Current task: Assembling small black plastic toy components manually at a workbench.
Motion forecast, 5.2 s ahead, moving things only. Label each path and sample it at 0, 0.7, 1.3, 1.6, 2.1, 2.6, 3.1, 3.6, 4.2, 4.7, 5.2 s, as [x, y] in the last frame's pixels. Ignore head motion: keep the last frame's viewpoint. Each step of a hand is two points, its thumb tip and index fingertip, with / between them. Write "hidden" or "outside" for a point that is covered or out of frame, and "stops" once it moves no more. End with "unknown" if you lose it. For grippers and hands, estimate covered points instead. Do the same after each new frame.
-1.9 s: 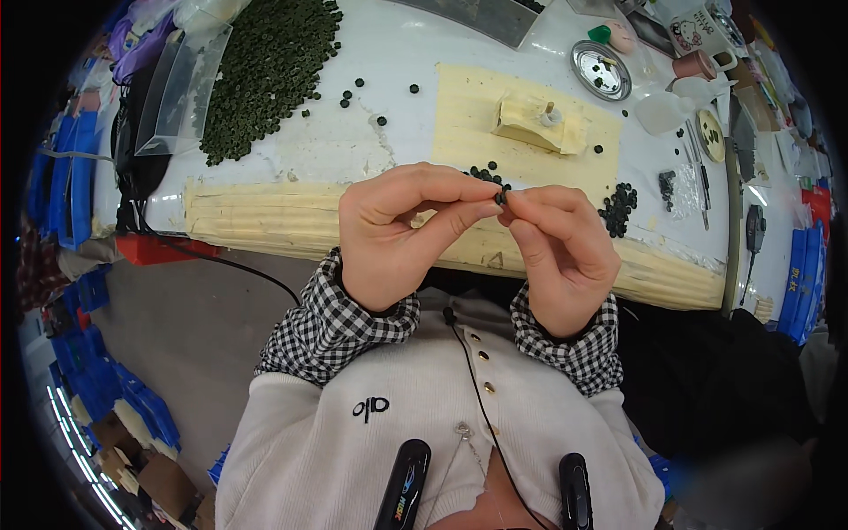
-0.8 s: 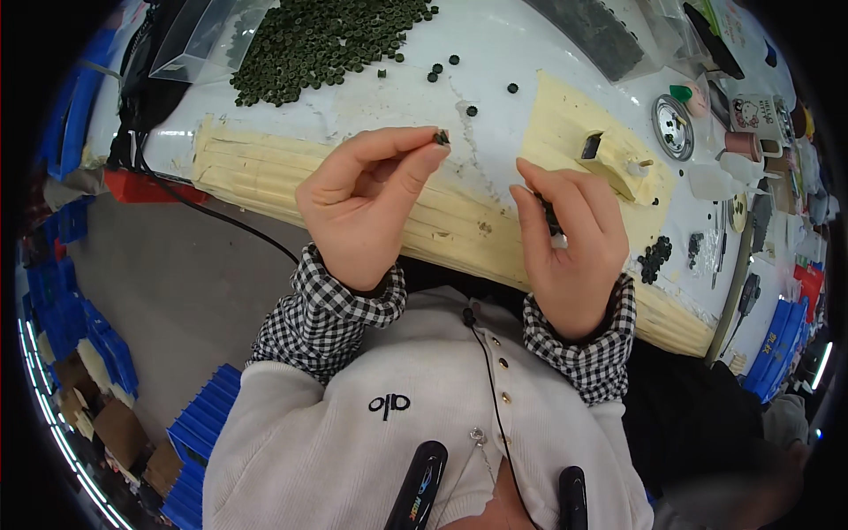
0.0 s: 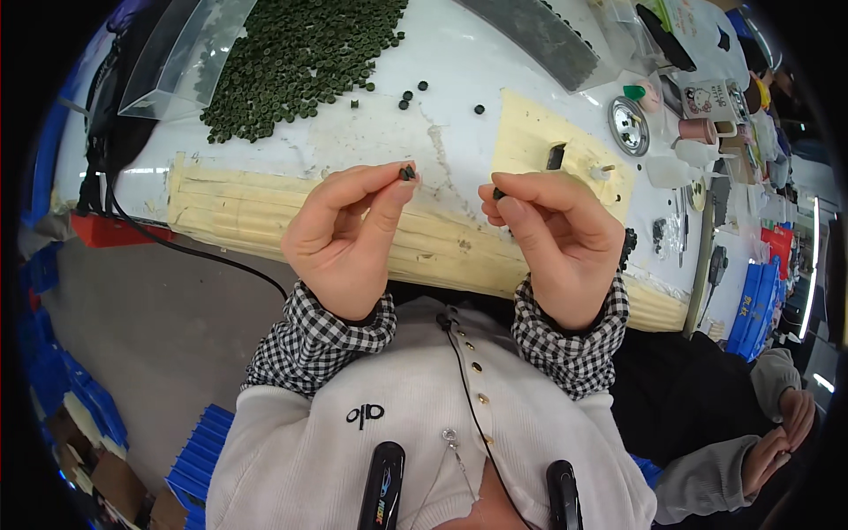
small dark plastic toy wheel assembly: [407, 174] [396, 159] [405, 163] [407, 163] [402, 174] [541, 226] [537, 230] [501, 221] [529, 242] [512, 229] [494, 223]
small black plastic toy wheel: [498, 193] [496, 233] [501, 243] [508, 242] [486, 198] [468, 165] stops
small black plastic toy wheel: hidden hidden [718, 274] [718, 274] [718, 274] [718, 274] [718, 274] [718, 274] [653, 255] [581, 238] [577, 243]
left hand: [404, 194]/[393, 167] [390, 174]/[383, 155] [400, 180]/[391, 156] [393, 178]/[386, 156] [398, 185]/[398, 166] [518, 236]/[531, 216] [511, 230]/[528, 215] [491, 231]/[498, 211] [508, 254]/[517, 233] [496, 242]/[499, 218] [481, 236]/[482, 211]
right hand: [498, 209]/[495, 178] [491, 250]/[493, 208] [494, 259]/[503, 213] [495, 252]/[502, 224] [498, 205]/[499, 178] [551, 261]/[559, 228] [549, 267]/[561, 234] [689, 308]/[713, 302] [705, 287]/[714, 279] [559, 247]/[561, 210] [555, 250]/[567, 209]

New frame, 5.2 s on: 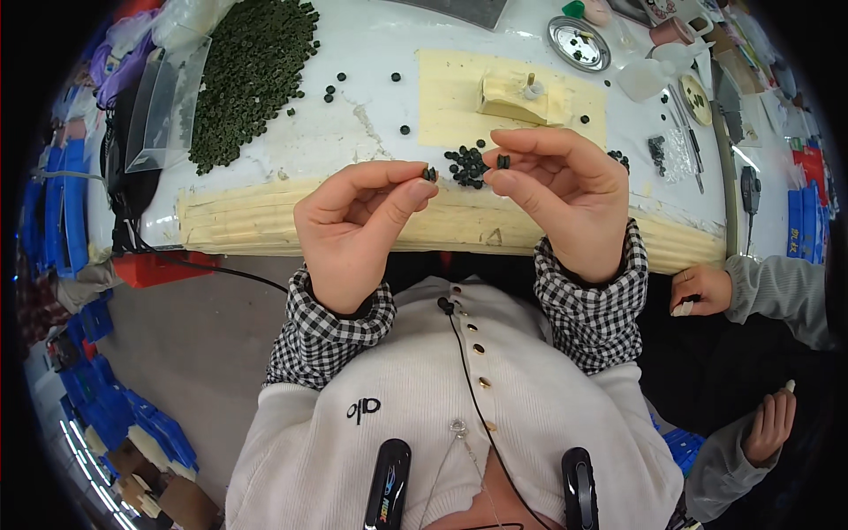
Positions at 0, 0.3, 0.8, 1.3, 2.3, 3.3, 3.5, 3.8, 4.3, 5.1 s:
small dark plastic toy wheel assembly: [429, 174] [431, 173] [430, 173] [429, 173] [431, 174] [440, 174] [449, 173] [459, 174] [471, 172] [472, 176]
small black plastic toy wheel: [504, 162] [497, 163] [497, 167] [496, 170] [497, 171] [531, 165] [537, 165] [545, 163] stops
left hand: [418, 189]/[414, 165] [420, 190]/[415, 164] [421, 191]/[415, 164] [419, 192]/[413, 165] [420, 192]/[417, 165] [422, 189]/[424, 166] [430, 191]/[431, 166] [438, 190]/[442, 169] [450, 186]/[455, 164] [451, 185]/[460, 161]

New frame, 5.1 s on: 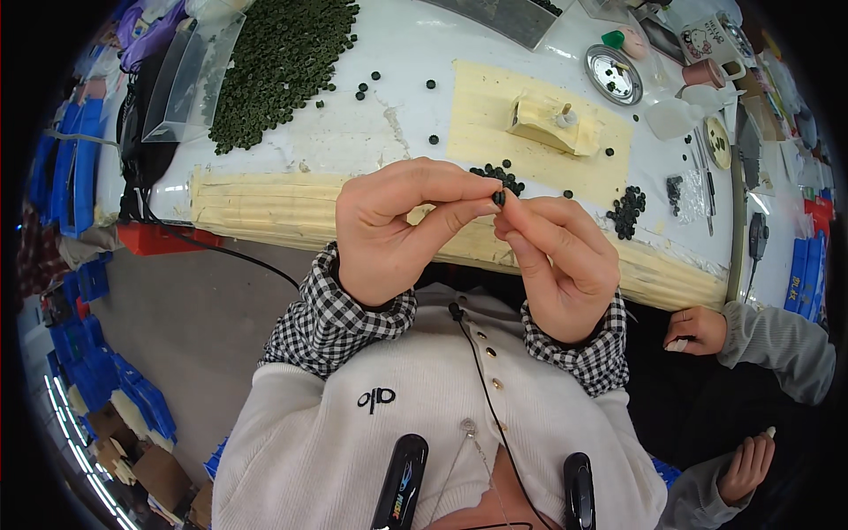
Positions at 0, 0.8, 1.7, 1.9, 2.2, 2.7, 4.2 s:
small dark plastic toy wheel assembly: [498, 199] [496, 201] [498, 194] [497, 193] [496, 192] [479, 179] [491, 198]
thin glue applicator stick: [566, 109] [566, 109] [566, 109] [566, 109] [566, 109] [566, 109] [538, 189]
left hand: [476, 204]/[488, 183] [476, 209]/[489, 187] [476, 205]/[486, 184] [480, 206]/[486, 184] [476, 204]/[483, 183] [453, 178]/[484, 171] [465, 194]/[495, 187]
right hand: [507, 233]/[503, 198] [506, 238]/[498, 206] [509, 234]/[501, 195] [509, 232]/[502, 193] [510, 232]/[503, 192] [587, 138]/[596, 113] [567, 184]/[559, 167]

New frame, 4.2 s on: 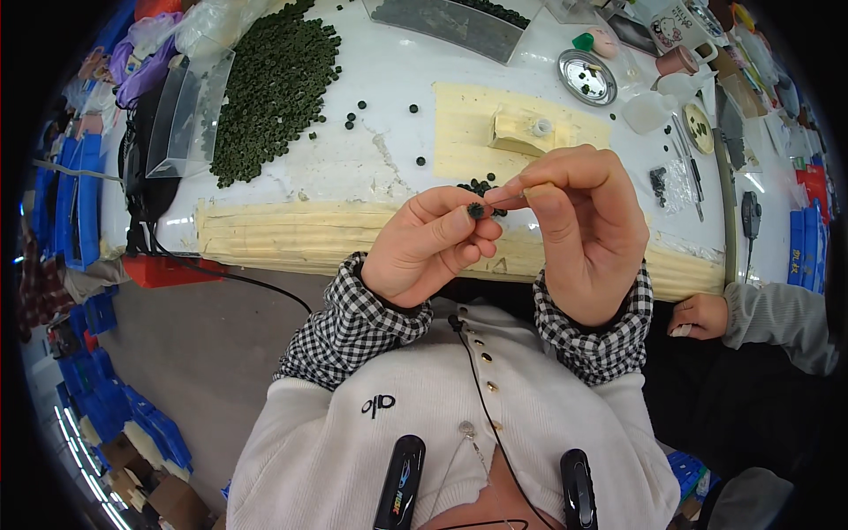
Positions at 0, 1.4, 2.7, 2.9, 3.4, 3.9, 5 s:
small dark plastic toy wheel assembly: [476, 211] [466, 194] [497, 208] [502, 209] [511, 215] stops
thin glue applicator stick: [511, 199] [542, 124] [551, 131] stops
left hand: [451, 209]/[478, 200] [454, 209]/[454, 184] [478, 219]/[486, 193] [482, 220]/[493, 194] [486, 222]/[505, 202] [488, 226]/[503, 205] [490, 230]/[500, 208]
right hand: [539, 190]/[532, 175] [555, 123]/[563, 115] [516, 240]/[510, 205] [518, 241]/[516, 207] [524, 245]/[525, 216] stops

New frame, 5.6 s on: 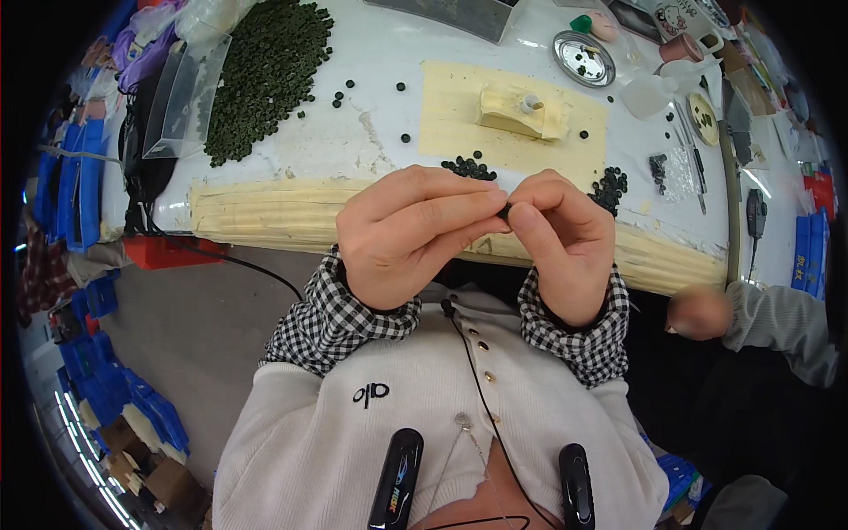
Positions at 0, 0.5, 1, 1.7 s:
small dark plastic toy wheel assembly: [506, 212] [536, 200] [537, 193] [569, 186]
right hand: [509, 216]/[505, 210] [550, 189]/[513, 199] [552, 182]/[514, 196] [580, 180]/[554, 198]

